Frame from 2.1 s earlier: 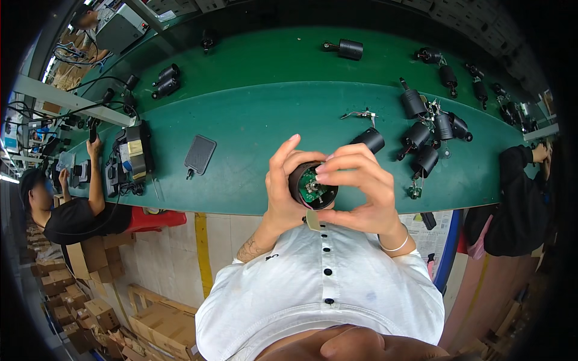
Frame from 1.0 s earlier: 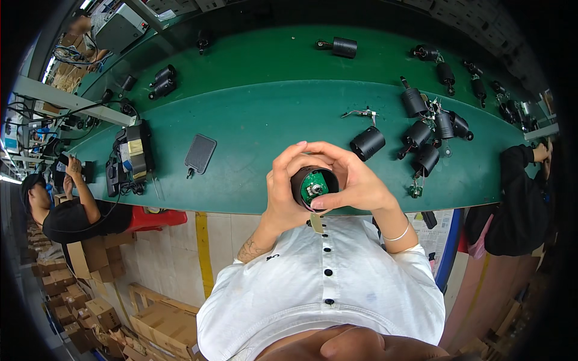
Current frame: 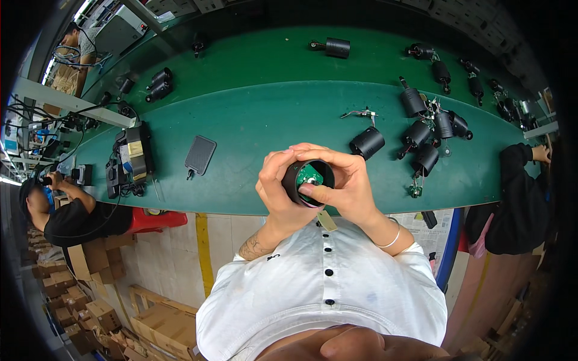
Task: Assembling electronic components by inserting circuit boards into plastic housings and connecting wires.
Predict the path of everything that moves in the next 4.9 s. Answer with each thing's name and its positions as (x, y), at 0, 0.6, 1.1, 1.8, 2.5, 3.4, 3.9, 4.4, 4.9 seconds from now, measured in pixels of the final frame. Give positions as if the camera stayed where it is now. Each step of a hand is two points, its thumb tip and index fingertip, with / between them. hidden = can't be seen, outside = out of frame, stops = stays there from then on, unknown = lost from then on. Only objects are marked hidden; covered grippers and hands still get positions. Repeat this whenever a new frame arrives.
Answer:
black cylindrical housing: (309, 183) (317, 182) (340, 198) (341, 194) (352, 192) (367, 185) (362, 182) (379, 195) (381, 191)
green circuit board with wires: (310, 180) (309, 181) (330, 197) (328, 192) (335, 187) (339, 179) (336, 180) (344, 187) (346, 186)
left hand: (324, 175)/(291, 149) (335, 180)/(288, 151) (348, 196)/(327, 164) (347, 201)/(324, 157) (350, 184)/(327, 156) (357, 189)/(318, 149) (354, 179)/(318, 151) (364, 187)/(351, 160) (358, 179)/(350, 163)
right hand: (302, 195)/(295, 159) (340, 221)/(351, 178) (327, 213)/(313, 152) (324, 211)/(310, 155) (329, 203)/(332, 168) (336, 200)/(329, 159) (351, 231)/(367, 221) (351, 196)/(359, 190) (344, 199)/(350, 194)

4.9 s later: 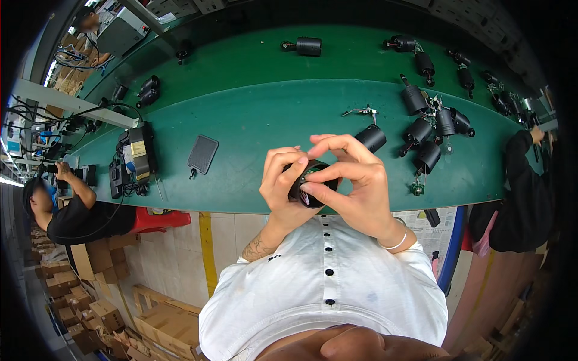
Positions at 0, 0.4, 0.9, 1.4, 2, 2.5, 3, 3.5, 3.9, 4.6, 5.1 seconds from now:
black cylindrical housing: (312, 183) (325, 186) (329, 188) (360, 148) (340, 95) (336, 60) stops
green circuit board with wires: (311, 181) (321, 181) (316, 189) (330, 161) (342, 90) hidden hidden hidden hidden hidden hidden
black cylindrical housing: (371, 138) (371, 138) (371, 138) (371, 138) (371, 138) (371, 138) (353, 159) (349, 202) (349, 207) (358, 214) (356, 194)
green circuit board with wires: (368, 111) (368, 111) (368, 111) (368, 111) (368, 111) (369, 118) (371, 127) (364, 154) (378, 167) (372, 176) (380, 150)
left hand: (328, 174)/(312, 159) (334, 177)/(320, 163) (341, 189)/(328, 162) (340, 180)/(322, 158) (352, 175)/(331, 136) (372, 161)/(363, 129) (365, 174)/(357, 146) (359, 225)/(367, 185) (356, 237)/(368, 195) (365, 236)/(382, 193) (367, 222)/(364, 163)
right hand: (309, 194)/(313, 189) (311, 191)/(325, 150) (318, 178)/(323, 141) (336, 157)/(363, 123) (342, 85)/(331, 84) (384, 103)/(381, 89) (401, 139)/(396, 121) (377, 151)/(366, 135) (383, 158)/(385, 158) (369, 161)/(385, 172) (383, 151)/(385, 144)

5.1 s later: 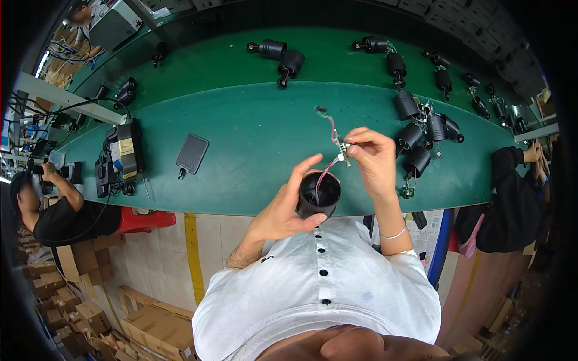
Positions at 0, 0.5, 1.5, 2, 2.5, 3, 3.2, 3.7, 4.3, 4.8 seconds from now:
black cylindrical housing: (318, 195) (322, 189) (341, 189) (339, 183) (346, 182) (347, 181) (356, 178) (354, 174) (370, 196) (367, 181)
green circuit board with wires: (343, 152) (331, 168) (329, 184) (328, 180) (323, 179) (322, 179) (326, 177) (331, 176) (348, 199) (341, 177)
left hand: (325, 223)/(322, 164) (337, 204)/(327, 149) (339, 177)/(321, 146) (333, 177)/(324, 145) (334, 175)/(301, 141) (332, 177)/(309, 137) (335, 175)/(314, 134) (338, 180)/(324, 142) (354, 208)/(352, 178) (342, 173)/(331, 154)
right hand: (343, 152)/(345, 145) (335, 177)/(335, 175) (329, 196)/(326, 197) (328, 192)/(326, 188) (321, 191)/(318, 164) (317, 191)/(315, 163) (322, 183)/(322, 155) (334, 174)/(345, 157) (340, 190)/(347, 179) (337, 193)/(342, 181)

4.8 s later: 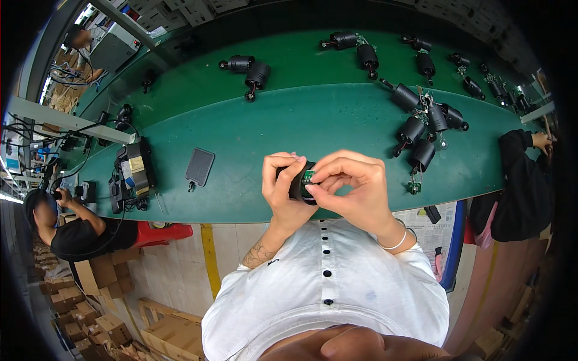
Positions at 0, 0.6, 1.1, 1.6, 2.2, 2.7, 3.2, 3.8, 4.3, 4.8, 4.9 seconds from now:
black cylindrical housing: (305, 182) (327, 181) (336, 181) (351, 181) (382, 176) (370, 183) (373, 188) (381, 186) (399, 173) (426, 143) (424, 138)
green circuit board with wires: (309, 180) (315, 185) (315, 188) (322, 184) (324, 178) (323, 189) (321, 189) (325, 184) (331, 177) (344, 161) (346, 158)
left hand: (323, 175)/(304, 158) (320, 175)/(304, 163) (320, 175)/(301, 170) (328, 170)/(307, 170) (335, 186)/(330, 155) (328, 190)/(334, 166) (324, 193)/(336, 168) (329, 190)/(337, 167) (334, 180)/(340, 159) (359, 193)/(342, 154) (362, 193)/(343, 151)
right hand: (313, 195)/(316, 184) (303, 195)/(307, 186) (300, 195)/(304, 188) (314, 191)/(327, 170) (322, 180)/(322, 146) (322, 183)/(323, 150) (324, 183)/(320, 151) (326, 184)/(332, 161) (332, 175)/(352, 159) (349, 158)/(381, 154) (349, 156)/(382, 153)

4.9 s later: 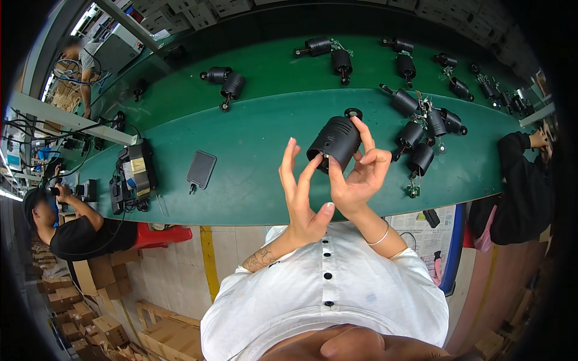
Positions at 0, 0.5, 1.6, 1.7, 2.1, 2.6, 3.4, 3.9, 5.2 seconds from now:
black cylindrical housing: (334, 144) (308, 100) (274, 59) stops
black cylindrical housing: (340, 61) (340, 61) (322, 163) (328, 182) (337, 211) (327, 210) (311, 208) stops
green circuit board with wires: (336, 46) (336, 46) (302, 124) (319, 136) (349, 171) (358, 174) (342, 177) (334, 168) (352, 182)
left hand: (339, 198)/(321, 156) (309, 154)/(294, 132) (335, 171)/(324, 138) (339, 194)/(333, 154) (345, 241)/(353, 196) (337, 243)/(340, 192) (283, 228)/(332, 191) (299, 235)/(335, 189) (289, 243)/(337, 197)
right hand: (328, 161)/(361, 158) (296, 110)/(302, 90) (346, 198)/(339, 190) (361, 182)/(356, 171) (355, 160)/(348, 157) (359, 172)/(360, 169) (349, 188)/(362, 170) (341, 172)/(343, 146) (370, 183)/(372, 173)

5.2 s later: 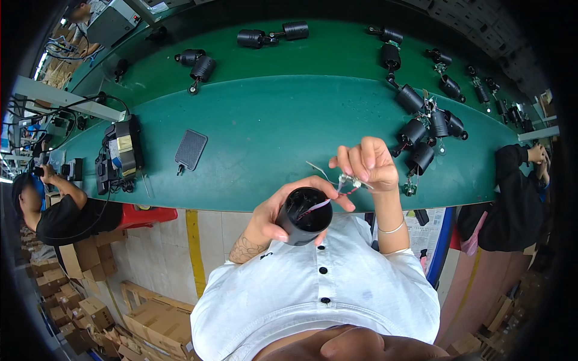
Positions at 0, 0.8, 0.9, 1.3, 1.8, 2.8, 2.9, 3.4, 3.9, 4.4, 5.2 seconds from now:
black cylindrical housing: (304, 215) (309, 202) (307, 199) (310, 200) (317, 190) (309, 175) (309, 177) (313, 174) (311, 184) (311, 184) (303, 182)
green circuit board with wires: (350, 181) (339, 164) (340, 161) (336, 168) (347, 162) (338, 196) (331, 201) (337, 174) (314, 182) (311, 181) (303, 182)
left hand: (274, 241)/(330, 193) (312, 225)/(322, 163) (311, 221)/(321, 158) (313, 225)/(323, 151) (319, 216)/(315, 154) (324, 184)/(319, 152) (324, 184)/(321, 154) (329, 186)/(326, 156) (330, 184)/(325, 162) (323, 188)/(322, 167) (317, 190)/(294, 127)
right hand: (367, 180)/(369, 170) (341, 159)/(339, 150) (341, 160)/(339, 151) (338, 165)/(338, 156) (346, 165)/(353, 155) (343, 201)/(344, 200) (340, 208)/(339, 206) (342, 184)/(341, 180) (324, 193)/(317, 191) (321, 187)/(317, 189) (306, 193)/(297, 166)

